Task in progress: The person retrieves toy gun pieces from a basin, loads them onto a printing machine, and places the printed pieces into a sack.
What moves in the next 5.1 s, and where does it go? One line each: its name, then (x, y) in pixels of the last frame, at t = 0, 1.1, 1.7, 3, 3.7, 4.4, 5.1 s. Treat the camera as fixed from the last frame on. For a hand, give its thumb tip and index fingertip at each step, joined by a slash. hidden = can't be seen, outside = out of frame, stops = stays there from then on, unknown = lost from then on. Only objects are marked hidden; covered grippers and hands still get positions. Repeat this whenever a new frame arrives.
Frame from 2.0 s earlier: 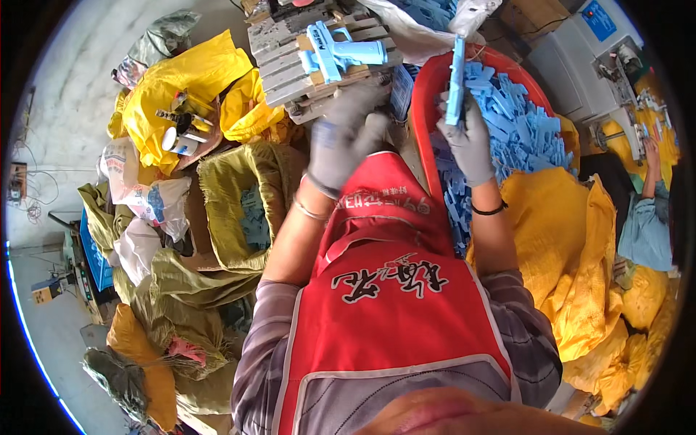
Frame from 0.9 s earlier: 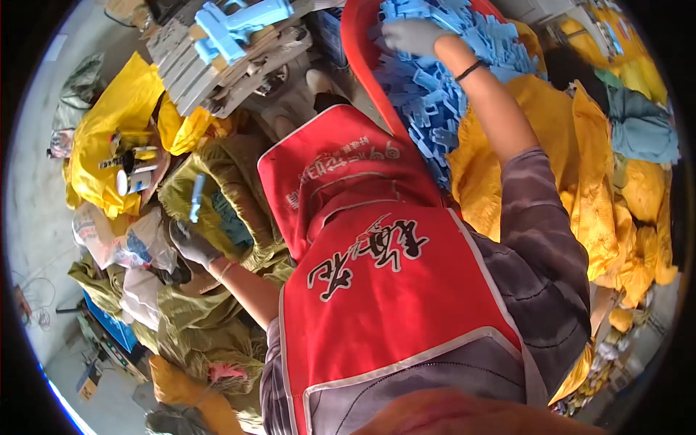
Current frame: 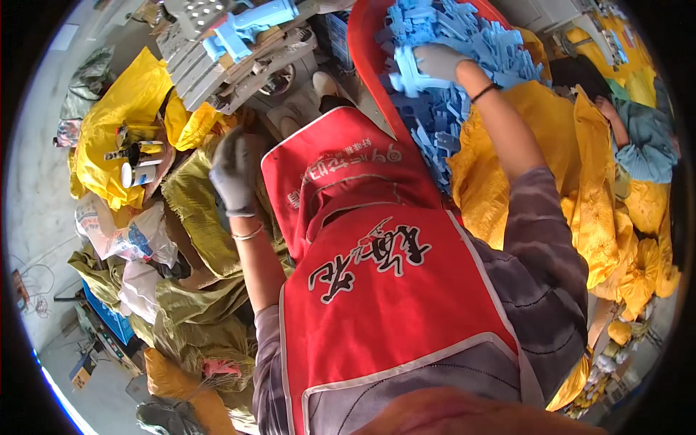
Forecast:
light blue toy gun: (244, 27) (242, 29) (165, 179) hidden hidden hidden hidden
light blue toy gun: (411, 73) (364, 11) (241, 30) (247, 36) (227, 27) (204, 201) hidden
light blue toy gun: hidden hidden hidden (404, 57) outside (232, 35) (232, 35)
left hand: (242, 138)/(239, 129) (220, 57)/(205, 41) (173, 206)/(167, 203) (193, 143)/(190, 135) (206, 60)/(190, 46) (184, 227)/(175, 224) (233, 149)/(231, 140)
right hand: (420, 67)/(414, 65) (389, 34)/(378, 20) (276, 18)/(246, 9) (423, 65)/(415, 51) (377, 11)/outside outside (412, 45)/(407, 27)

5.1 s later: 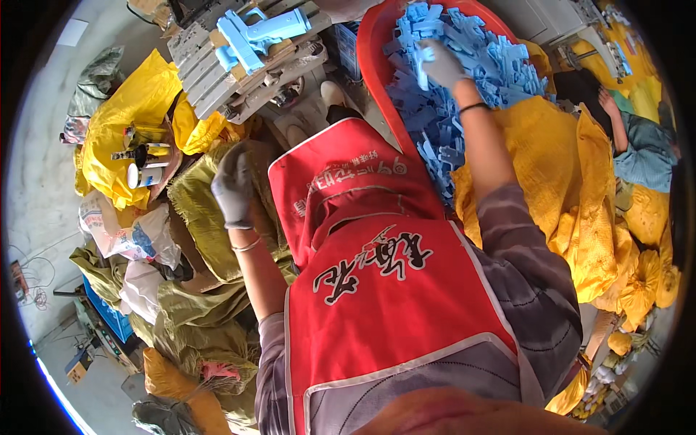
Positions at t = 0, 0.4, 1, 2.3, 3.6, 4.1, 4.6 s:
light blue toy gun: (254, 38) (254, 38) (254, 38) (221, 195) hidden hidden hidden
light blue toy gun: (423, 65) (356, 119) (396, 45) (255, 39) (255, 39) (255, 39) (249, 30)
light blue toy gun: hidden hidden hidden hidden (362, 70) (401, 46) (385, 5)
left hand: (243, 154)/(241, 145) (332, 121)/(331, 102) (243, 101)/(233, 84) (182, 216)/(177, 212) (386, 131)/(379, 96) (263, 97)/(251, 77) (231, 63)/(218, 43)
right hand: (423, 59)/(419, 40) (370, 101)/(352, 71) (406, 77)/(404, 55) (391, 49)/(388, 46) (381, 107)/(381, 58) (417, 73)/(403, 45) (396, 38)/(394, 7)

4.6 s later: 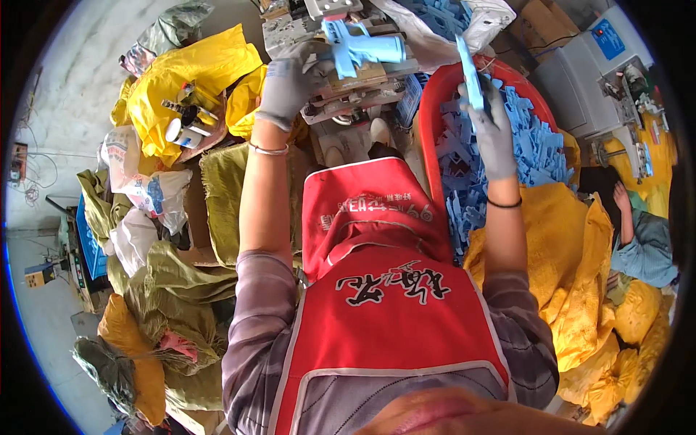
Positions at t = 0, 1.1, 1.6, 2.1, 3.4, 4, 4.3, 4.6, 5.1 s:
light blue toy gun: (470, 74) (357, 56) (357, 56) (357, 56) (228, 133) (234, 187) hidden hidden hidden
light blue toy gun: hidden hidden (460, 125) (420, 152) (346, 52) (358, 58) stops
light blue toy gun: hidden hidden hidden hidden hidden hidden hidden (462, 146) (402, 145)
left hand: (330, 68)/(327, 46) (254, 164)/(254, 160) (368, 150)/(367, 134) (391, 139)/(387, 123) (220, 161)/(214, 153) (216, 204)/(211, 201) (241, 186)/(238, 182) (286, 160)/(286, 152) (383, 140)/(387, 131)
right hand: (469, 104)/(474, 78) (451, 181)/(449, 176) (473, 124)/(474, 126) (450, 159)/(418, 157) (374, 64)/(355, 42) (451, 88)/(445, 79) (451, 144)/(446, 135) (468, 143)/(469, 139) (418, 164)/(410, 145)

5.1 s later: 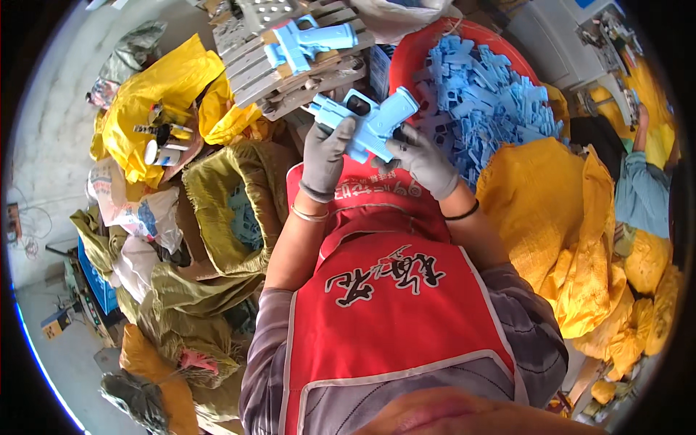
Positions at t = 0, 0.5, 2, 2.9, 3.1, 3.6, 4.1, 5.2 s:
light blue toy gun: (368, 124) (382, 108) (306, 44) (306, 44) (306, 44) (306, 44) (298, 30) hidden
light blue toy gun: hidden hidden hidden (400, 125) (372, 126) (395, 88) (433, 37) (304, 46)
left hand: (349, 122)/(352, 111) (295, 103)/(299, 91) (228, 182)/(226, 176) (367, 130)/(356, 106) (351, 123)/(353, 114) (323, 107)/(329, 93) (273, 56)/(269, 37) (216, 185)/(213, 179)
right hand: (391, 140)/(380, 121) (404, 146)/(407, 102) (435, 126)/(436, 124) (424, 125)/(411, 110) (395, 106)/(397, 88) (398, 125)/(397, 100) (440, 70)/(439, 47) (433, 105)/(432, 102)

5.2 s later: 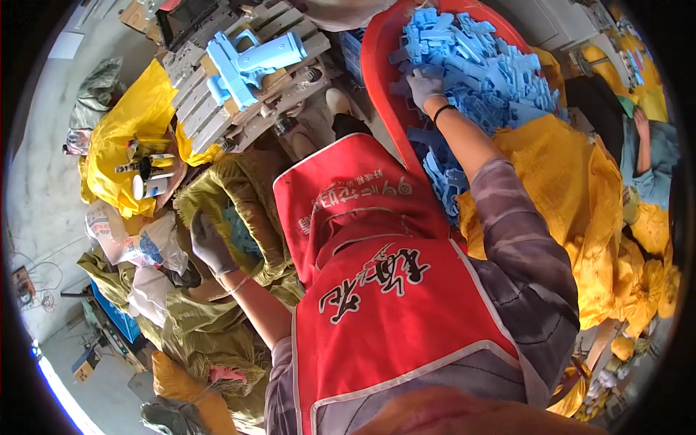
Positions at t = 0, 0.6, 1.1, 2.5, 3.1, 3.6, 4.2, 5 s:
light blue toy gun: hidden (384, 98) (335, 126) (245, 65) (245, 65) (245, 65) (245, 65) (180, 191)
light blue toy gun: hidden hidden hidden hidden hidden hidden (420, 34) (244, 63)
left hand: (202, 217)/(199, 210) (330, 148)/(320, 125) (297, 137)/(303, 126) (189, 237)/(184, 232) (220, 199)/(217, 192) (213, 199)/(211, 190) (219, 116)/(200, 98) (184, 219)/(177, 214)
right hand: (416, 86)/(413, 82) (396, 86)/(386, 81) (371, 154)/(373, 111) (403, 73)/(408, 72) (394, 91)/(396, 87) (432, 82)/(433, 81) (451, 61)/(451, 44) (291, 56)/(274, 34)

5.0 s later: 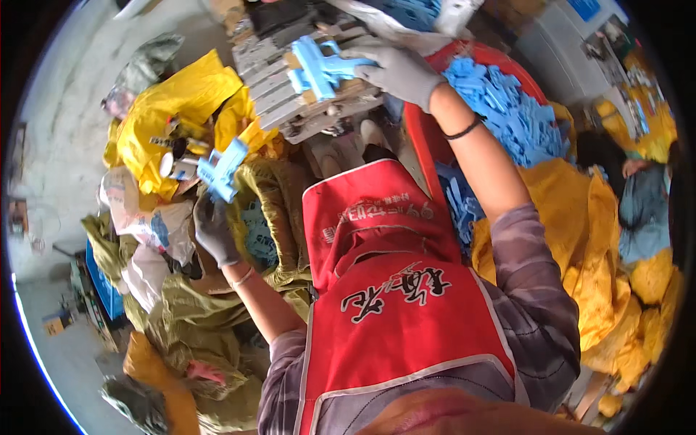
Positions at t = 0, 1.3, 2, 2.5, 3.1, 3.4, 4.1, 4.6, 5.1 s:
light blue toy gun: (321, 67) (326, 69) (326, 69) (326, 69) (250, 88) (216, 175) hidden hidden hidden
light blue toy gun: hidden hidden (373, 141) (425, 115) (330, 54) (320, 68) stops
left hand: (216, 200)/(209, 195) (278, 177)/(275, 168) (345, 151)/(347, 138) (323, 127)/(322, 111) (239, 119)/(226, 109) (212, 202)/(203, 194) (257, 186)/(254, 178) (258, 170)/(257, 160) (269, 105)/(260, 94)
right hand: (356, 73)/(344, 52) (482, 108)/(482, 109) (413, 138)/(425, 120) (429, 143)/(439, 112) (362, 72)/(342, 44) (347, 75)/(329, 53) (494, 125)/(490, 114) (501, 117)/(491, 111) (505, 86)/(506, 69)

